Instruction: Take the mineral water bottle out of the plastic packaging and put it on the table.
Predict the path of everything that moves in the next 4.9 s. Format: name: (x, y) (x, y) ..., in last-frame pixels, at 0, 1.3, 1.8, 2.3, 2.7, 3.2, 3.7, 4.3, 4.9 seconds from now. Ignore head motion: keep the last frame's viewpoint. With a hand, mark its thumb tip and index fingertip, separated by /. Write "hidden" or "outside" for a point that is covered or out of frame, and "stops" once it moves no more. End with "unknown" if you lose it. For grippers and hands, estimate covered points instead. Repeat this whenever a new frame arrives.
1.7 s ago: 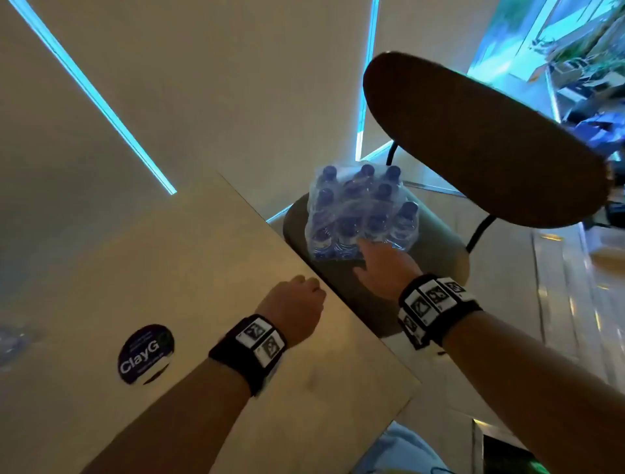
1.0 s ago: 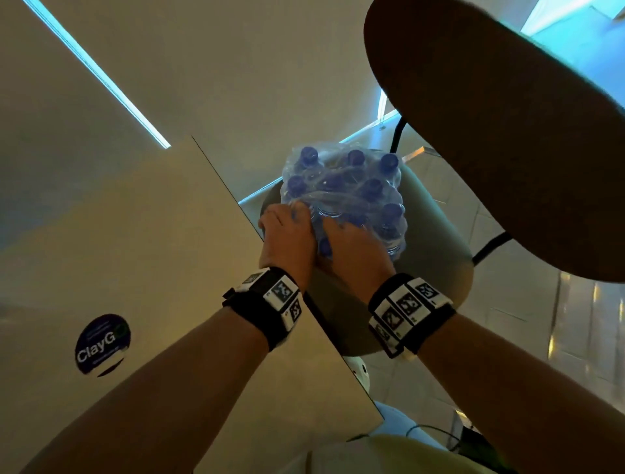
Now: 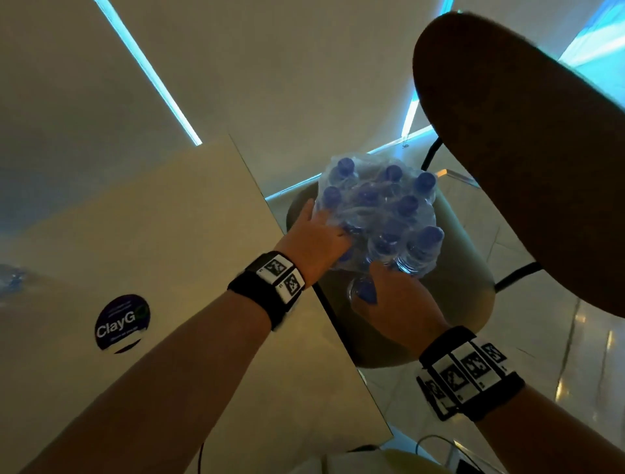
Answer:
small blue-capped water bottle: (342, 254) outside outside outside stops
small blue-capped water bottle: (362, 290) (50, 443) (2, 433) outside stops
small blue-capped water bottle: (385, 244) hidden hidden hidden hidden (380, 237) (380, 253) (79, 473) outside
small blue-capped water bottle: (421, 251) hidden hidden hidden hidden (403, 253) (403, 261) (207, 392) (56, 450)
clear plastic bottle packaging: (379, 215) hidden hidden hidden (364, 212) stops
left hand: (336, 257)/(343, 245) outside outside outside (150, 430)/(155, 408) (388, 257)/(374, 209) (382, 257)/(381, 234) outside/(74, 460) outside
right hand: (353, 294)/(368, 285) outside/(38, 437) outside outside (288, 339)/(297, 327) (415, 248)/(414, 221) (413, 266)/(407, 255) (158, 439)/(160, 417) outside

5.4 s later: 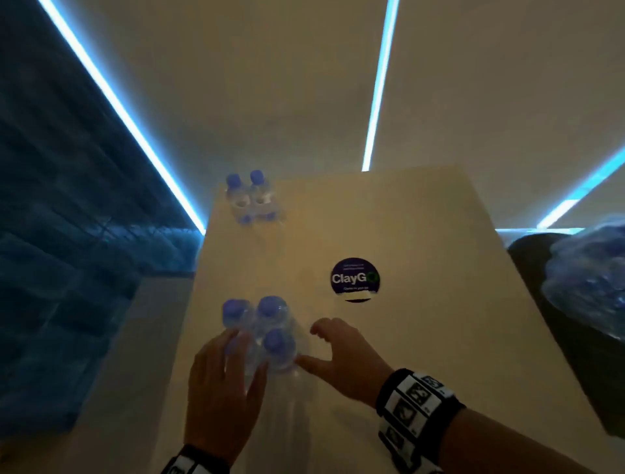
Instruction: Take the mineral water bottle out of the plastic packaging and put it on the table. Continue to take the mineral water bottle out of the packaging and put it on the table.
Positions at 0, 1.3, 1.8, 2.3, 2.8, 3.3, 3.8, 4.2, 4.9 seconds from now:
small blue-capped water bottle: hidden hidden outside (471, 370) (335, 344) hidden hidden hidden hidden
small blue-capped water bottle: hidden hidden hidden hidden (344, 314) (323, 312) stops
clear plastic bottle packaging: (588, 277) outside outside (609, 291) stops
left hand: (266, 370)/(250, 337) outside outside (488, 377)/(465, 359) (341, 346)/(329, 343) (345, 347)/(318, 332) outside unknown
right hand: (297, 361)/(309, 335) outside unknown

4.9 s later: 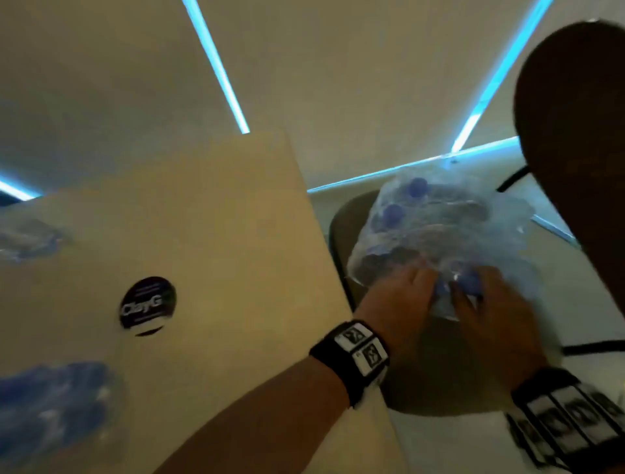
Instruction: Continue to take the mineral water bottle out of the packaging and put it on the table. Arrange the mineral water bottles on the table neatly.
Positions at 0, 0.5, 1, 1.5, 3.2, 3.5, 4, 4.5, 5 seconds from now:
small blue-capped water bottle: (439, 290) (143, 438) (41, 448) (36, 452) stops
small blue-capped water bottle: (464, 281) (188, 397) (39, 393) stops
small blue-capped water bottle: hidden hidden hidden hidden (197, 413) (118, 443) (88, 415) (90, 432) (90, 432)
small blue-capped water bottle: hidden hidden hidden hidden (238, 392) (128, 390) (77, 376) (65, 388) (61, 387)
left hand: (428, 293)/(427, 275) (135, 456)/(144, 428) outside outside/(63, 458) (178, 431)/(188, 413) outside/(98, 446) (44, 459)/(68, 430) outside outside
right hand: (452, 283)/(462, 281) (176, 431)/(172, 406) (5, 423)/(25, 387) (209, 337)/(217, 345) (227, 420)/(232, 384) (115, 409)/(107, 383) (64, 398)/(65, 372) (31, 411)/(46, 373) outside

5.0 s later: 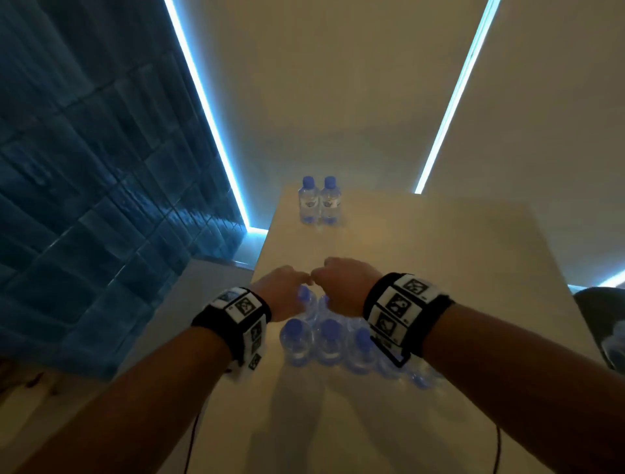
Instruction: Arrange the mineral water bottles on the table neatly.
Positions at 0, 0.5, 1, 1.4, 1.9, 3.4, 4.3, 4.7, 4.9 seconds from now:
small blue-capped water bottle: (307, 303) (292, 282) (306, 221) (304, 213) (306, 205) stops
small blue-capped water bottle: (329, 308) (330, 286) (334, 224) (325, 215) (331, 210) stops
small blue-capped water bottle: (359, 310) (359, 310) (359, 310) (359, 310) (359, 310) (357, 212) (358, 195) (358, 189) (358, 189)
small blue-capped water bottle: (395, 316) (395, 316) (395, 316) (395, 316) (395, 316) (394, 218) (377, 194) stops
small blue-capped water bottle: (424, 372) (424, 372) (424, 372) (424, 372) (424, 372) (424, 372) (424, 372) (425, 356) (426, 347)
left hand: (307, 303)/(311, 287) (293, 274)/(288, 269) (311, 210)/(304, 209) (309, 203)/(305, 192) (307, 201)/(300, 185) (361, 195)/(358, 192) (366, 185)/(357, 174) (414, 281)/(403, 281) unknown
right hand: (323, 290)/(319, 285) (328, 274)/(332, 266) (333, 211)/(335, 209) (328, 200)/(328, 196) (325, 203)/(334, 187) (396, 207)/(403, 207) (374, 189)/(393, 189) (439, 286)/(417, 273) (439, 322)/(416, 292)

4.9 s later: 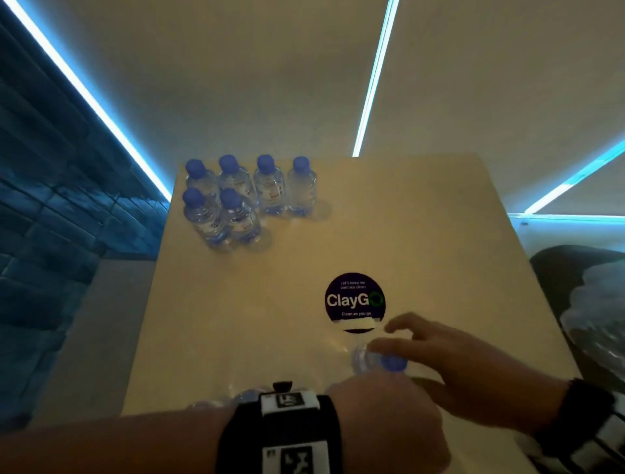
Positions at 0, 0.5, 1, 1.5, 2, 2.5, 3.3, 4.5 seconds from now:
small blue-capped water bottle: (303, 408) (303, 408) (303, 408) (303, 408) (303, 408) (309, 413) (361, 219) (333, 175)
small blue-capped water bottle: (347, 409) (347, 409) (347, 409) (347, 409) (347, 409) (338, 424) (405, 223) (362, 178)
small blue-capped water bottle: (390, 393) (388, 381) (280, 240) (274, 210) (270, 200) stops
small blue-capped water bottle: (379, 360) (410, 293) (328, 233) (304, 206) (308, 209) stops
right hand: (403, 379)/(366, 343) (429, 304)/(416, 282) (337, 222)/(334, 216) (312, 188)/(316, 187) (327, 211)/(327, 187) outside/(327, 436) (419, 215)/(430, 214) (353, 194)/(354, 166)

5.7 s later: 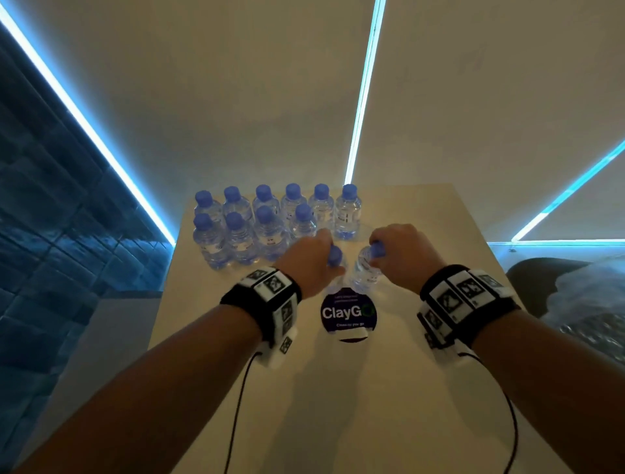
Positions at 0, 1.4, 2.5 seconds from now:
small blue-capped water bottle: (333, 269) (330, 232) (327, 229)
small blue-capped water bottle: (367, 266) (353, 232) (351, 231)
left hand: (343, 269)/(329, 254) (335, 221)/(330, 214) (306, 224)/(313, 212)
right hand: (374, 256)/(376, 253) (363, 214)/(363, 213) (362, 216)/(362, 209)

